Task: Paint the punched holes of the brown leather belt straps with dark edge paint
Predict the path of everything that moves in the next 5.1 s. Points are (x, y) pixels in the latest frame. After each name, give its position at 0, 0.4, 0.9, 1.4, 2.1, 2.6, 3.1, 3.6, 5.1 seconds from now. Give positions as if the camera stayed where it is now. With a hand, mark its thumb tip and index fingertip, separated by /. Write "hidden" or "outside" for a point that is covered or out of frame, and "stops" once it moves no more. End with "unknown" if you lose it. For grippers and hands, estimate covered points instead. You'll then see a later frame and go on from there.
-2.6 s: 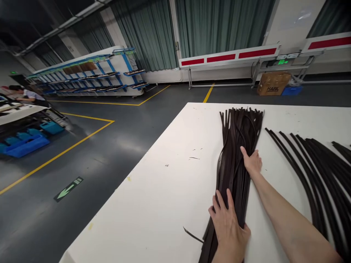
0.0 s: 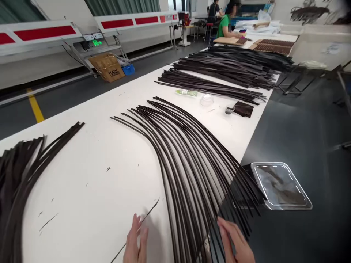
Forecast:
bunch of punched brown leather straps: (178, 164) (178, 164) (178, 164) (178, 164) (178, 164) (181, 167) (178, 168) (174, 196) (174, 192)
left hand: (152, 221)/(143, 208) (164, 211)/(158, 206) (168, 221)/(166, 214) (166, 222)/(167, 212) (178, 204)/(173, 199) (190, 207)/(185, 204) (180, 211)/(184, 217) (177, 261)/(179, 244) outside
right hand: (224, 227)/(217, 215) (228, 219)/(222, 204) (217, 197)/(217, 180) (214, 190)/(216, 175) (213, 187)/(214, 175) (196, 215)/(196, 200) (185, 207)/(187, 209) (181, 226)/(176, 228) (184, 236)/(178, 229)

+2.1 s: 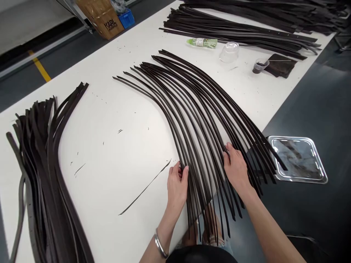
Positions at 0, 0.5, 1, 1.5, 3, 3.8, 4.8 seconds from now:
bunch of punched brown leather straps: (192, 135) (190, 133) (187, 133) (183, 158) (183, 155) (183, 154) (180, 153)
left hand: (187, 166)/(182, 161) (199, 169)/(193, 166) (189, 171)/(192, 176) (186, 208)/(188, 196) (197, 225)/(196, 217) (195, 227)/(192, 221) (184, 224)/(193, 225)
right hand: (225, 153)/(226, 142) (205, 175)/(205, 163) (193, 168)/(195, 170) (190, 183)/(184, 184) (192, 191)/(187, 185) (192, 191)/(187, 184) (188, 191)/(188, 177)

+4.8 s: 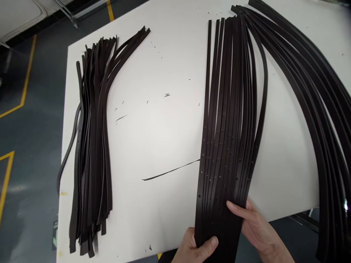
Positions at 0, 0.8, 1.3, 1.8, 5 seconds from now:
bunch of punched brown leather straps: (228, 146) (227, 145) (230, 143) (229, 144) (171, 141)
right hand: (229, 199)/(225, 179) (230, 197)/(223, 180) (224, 195)/(218, 184) (216, 192)/(217, 178) (168, 95)/(172, 91)

